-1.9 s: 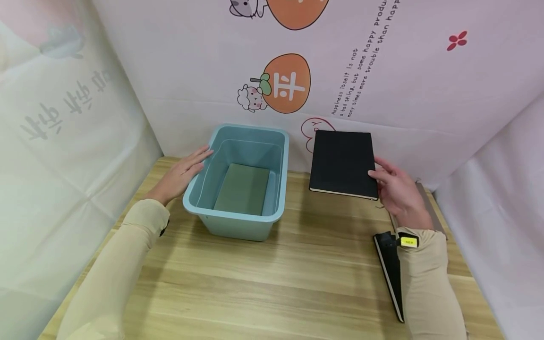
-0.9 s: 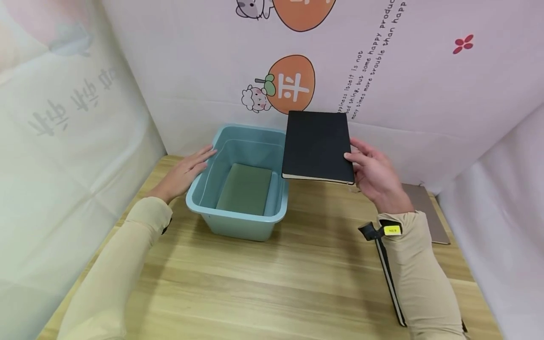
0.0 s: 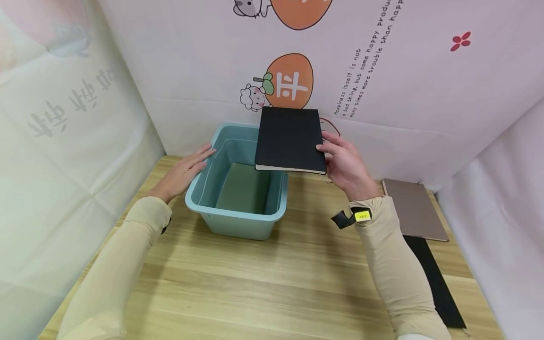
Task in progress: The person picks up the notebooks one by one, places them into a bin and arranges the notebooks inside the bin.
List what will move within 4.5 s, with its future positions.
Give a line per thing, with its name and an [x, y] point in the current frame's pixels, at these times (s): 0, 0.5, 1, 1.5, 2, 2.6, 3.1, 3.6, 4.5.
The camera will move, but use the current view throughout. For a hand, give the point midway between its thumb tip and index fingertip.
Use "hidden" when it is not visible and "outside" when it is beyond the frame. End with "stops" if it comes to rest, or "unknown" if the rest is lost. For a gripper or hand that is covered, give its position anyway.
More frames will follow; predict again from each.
black notebook: [291, 139] [282, 143] [270, 144] [259, 152] [252, 158] [244, 161] [239, 166] [235, 173] [239, 184]
right hand: [324, 138] [315, 137] [303, 138] [289, 142] [281, 146] [267, 150] [267, 153] [266, 160] [253, 170]

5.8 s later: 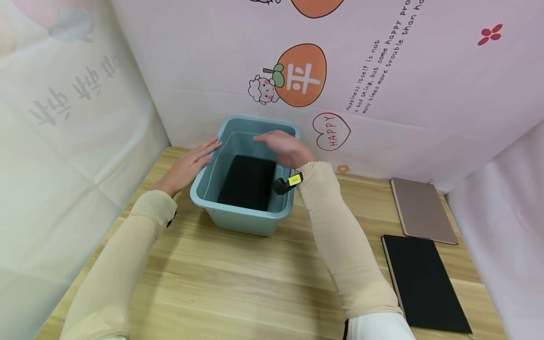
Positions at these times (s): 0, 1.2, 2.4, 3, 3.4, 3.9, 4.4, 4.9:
right hand: [264, 136] [300, 125] [348, 149] [369, 166] [382, 175] [397, 188] [413, 206] [423, 221]

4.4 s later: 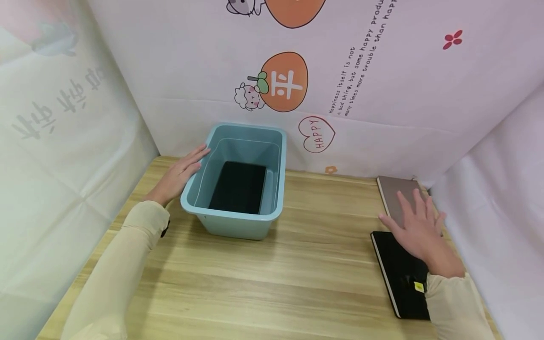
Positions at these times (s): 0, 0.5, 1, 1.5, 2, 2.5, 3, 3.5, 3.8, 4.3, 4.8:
black notebook: [403, 274] [403, 274] [403, 274] [403, 274] [403, 274] [404, 269] [403, 273] [404, 274] [403, 271] [407, 270] [400, 261]
right hand: [395, 202] [405, 215] [410, 234] [415, 248] [418, 258] [427, 271] [427, 269] [431, 266] [437, 263] [441, 256] [439, 248]

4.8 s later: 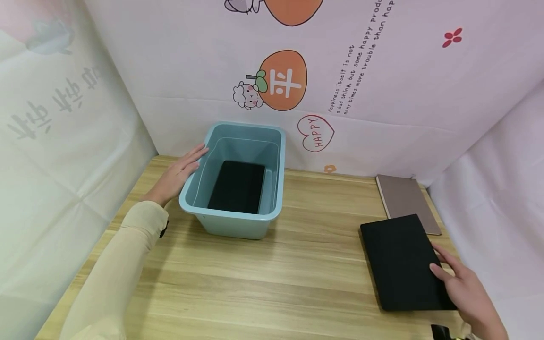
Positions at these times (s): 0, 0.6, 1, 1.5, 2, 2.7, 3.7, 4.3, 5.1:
black notebook: [404, 263] [398, 245] [395, 232] [392, 217] [388, 201] [375, 181] [348, 161] [331, 153] [307, 140]
right hand: [438, 247] [431, 233] [429, 224] [427, 210] [423, 194] [411, 174] [382, 153] [363, 144] [339, 134]

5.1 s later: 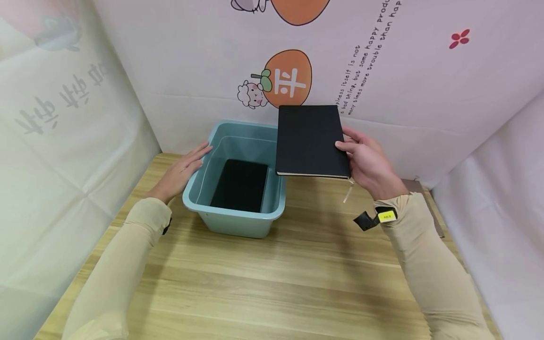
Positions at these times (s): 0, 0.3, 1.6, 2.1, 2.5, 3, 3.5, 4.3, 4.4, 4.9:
black notebook: [312, 140] [305, 138] [266, 142] [255, 148] [247, 150] [241, 157] [236, 163] [234, 171] [234, 172] [235, 176]
right hand: [343, 134] [335, 131] [294, 130] [283, 134] [276, 137] [269, 148] [274, 149] [268, 153] [267, 153] [260, 160]

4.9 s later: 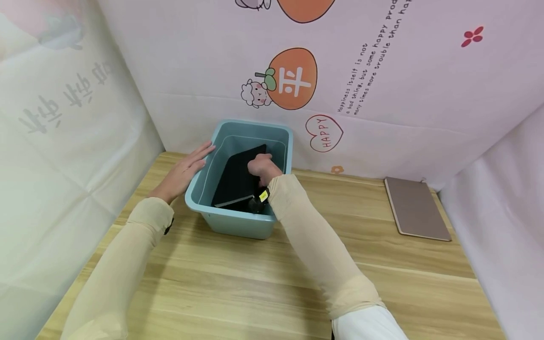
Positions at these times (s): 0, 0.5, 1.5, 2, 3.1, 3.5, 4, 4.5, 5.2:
right hand: [264, 160] [254, 161] [253, 142] [265, 138] [306, 140] [325, 143] unknown

